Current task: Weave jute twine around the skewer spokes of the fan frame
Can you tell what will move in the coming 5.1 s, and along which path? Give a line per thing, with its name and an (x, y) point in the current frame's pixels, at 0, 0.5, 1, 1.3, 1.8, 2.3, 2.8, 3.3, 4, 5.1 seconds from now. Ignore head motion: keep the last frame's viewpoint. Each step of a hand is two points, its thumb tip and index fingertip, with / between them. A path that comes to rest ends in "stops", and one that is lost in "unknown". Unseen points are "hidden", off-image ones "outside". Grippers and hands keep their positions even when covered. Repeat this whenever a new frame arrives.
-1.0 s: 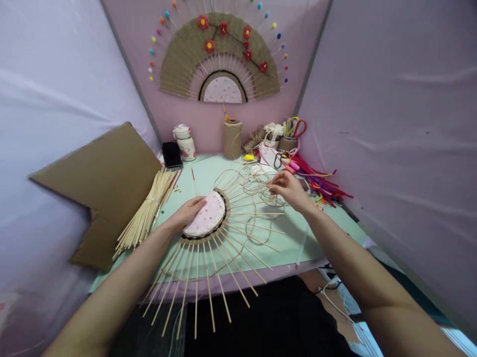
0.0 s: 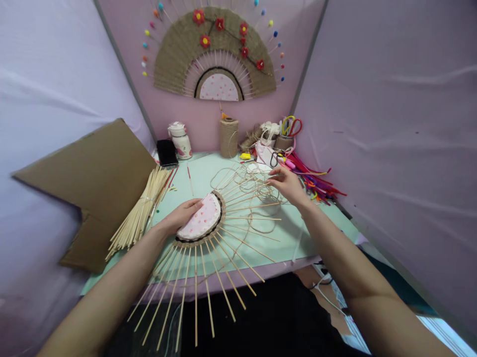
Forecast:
fan frame with skewer spokes and pink dotted hub: (203, 218) (204, 218) (207, 220) (210, 223) (210, 227) (208, 226) (205, 223) (203, 219) (209, 222) (209, 222)
right hand: (264, 181)/(270, 176) (267, 185)/(267, 184) (273, 187)/(271, 186) (265, 187)/(264, 186) (248, 188)/(250, 190) (254, 185)/(254, 188) (270, 178)/(271, 176) (261, 193)/(255, 192) (258, 189)/(256, 195) (249, 206)/(243, 204)

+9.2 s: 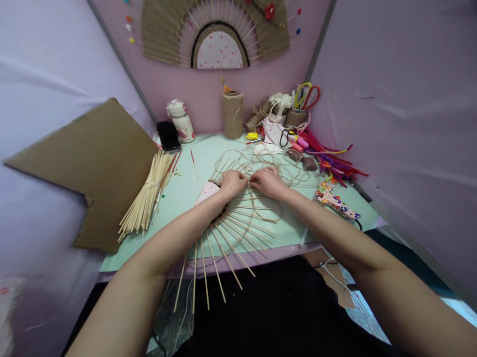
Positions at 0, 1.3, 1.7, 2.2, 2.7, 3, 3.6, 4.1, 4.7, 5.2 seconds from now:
fan frame with skewer spokes and pink dotted hub: (212, 206) (209, 205) (209, 203) (206, 206) (204, 208) stops
left hand: (245, 179)/(246, 181) (211, 197)/(204, 189) (212, 197)/(206, 195) (210, 193)/(209, 192) stops
right hand: (252, 182)/(250, 185) (254, 183)/(251, 186) (258, 177)/(253, 171) (260, 167)/(258, 166) (249, 182)/(255, 189) (250, 182)/(256, 187) (251, 185)/(256, 186) (250, 185)/(256, 188) (251, 180)/(255, 184) (271, 157)/(278, 160)

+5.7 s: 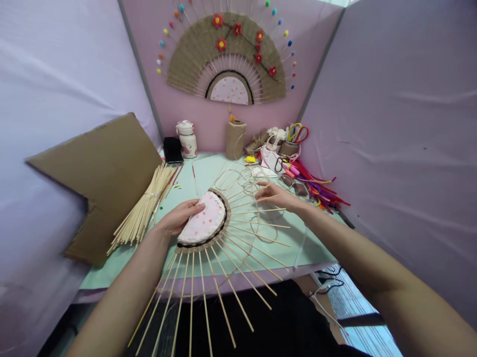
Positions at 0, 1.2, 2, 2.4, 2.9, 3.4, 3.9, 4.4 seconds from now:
colorful patterned hot glue gun: hidden (320, 221) (302, 195) (265, 194) (262, 192) stops
right hand: (258, 200)/(256, 184) (315, 230)/(320, 217) (295, 203)/(296, 210) (259, 198)/(265, 207) (257, 196)/(267, 208) stops

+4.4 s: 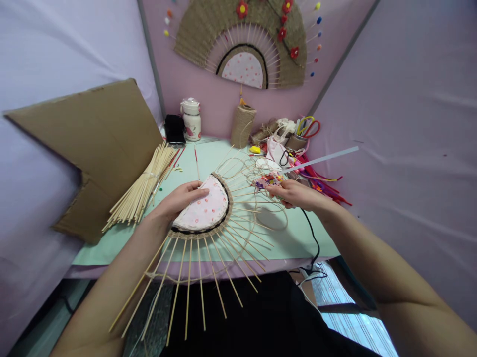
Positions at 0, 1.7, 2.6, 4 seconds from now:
loose jute twine: (260, 195) (262, 187) stops
colorful patterned hot glue gun: (270, 182) hidden (322, 223) (322, 223)
right hand: (263, 186)/(273, 199) (268, 179)/(267, 177) (256, 174)/(257, 180) (257, 182)/(258, 183)

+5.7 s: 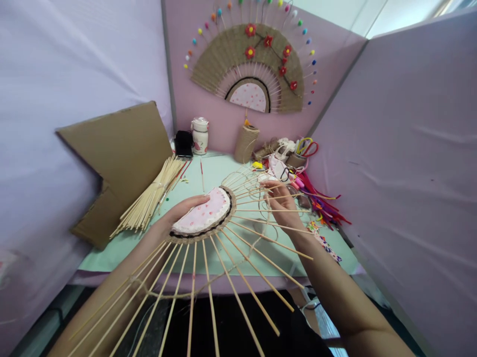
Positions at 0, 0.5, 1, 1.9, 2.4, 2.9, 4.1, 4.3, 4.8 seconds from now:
fan frame with skewer spokes and pink dotted hub: (204, 215) hidden hidden (189, 204) stops
loose jute twine: (262, 201) (262, 201) (266, 204) (281, 202) (280, 198) stops
right hand: (264, 195)/(265, 185) (266, 190)/(267, 179) (261, 176)/(260, 166) (257, 166)/(258, 159) (246, 164)/(252, 159) (248, 159)/(244, 155) (248, 161)/(246, 160) (247, 163)/(244, 155) (246, 168)/(242, 160)

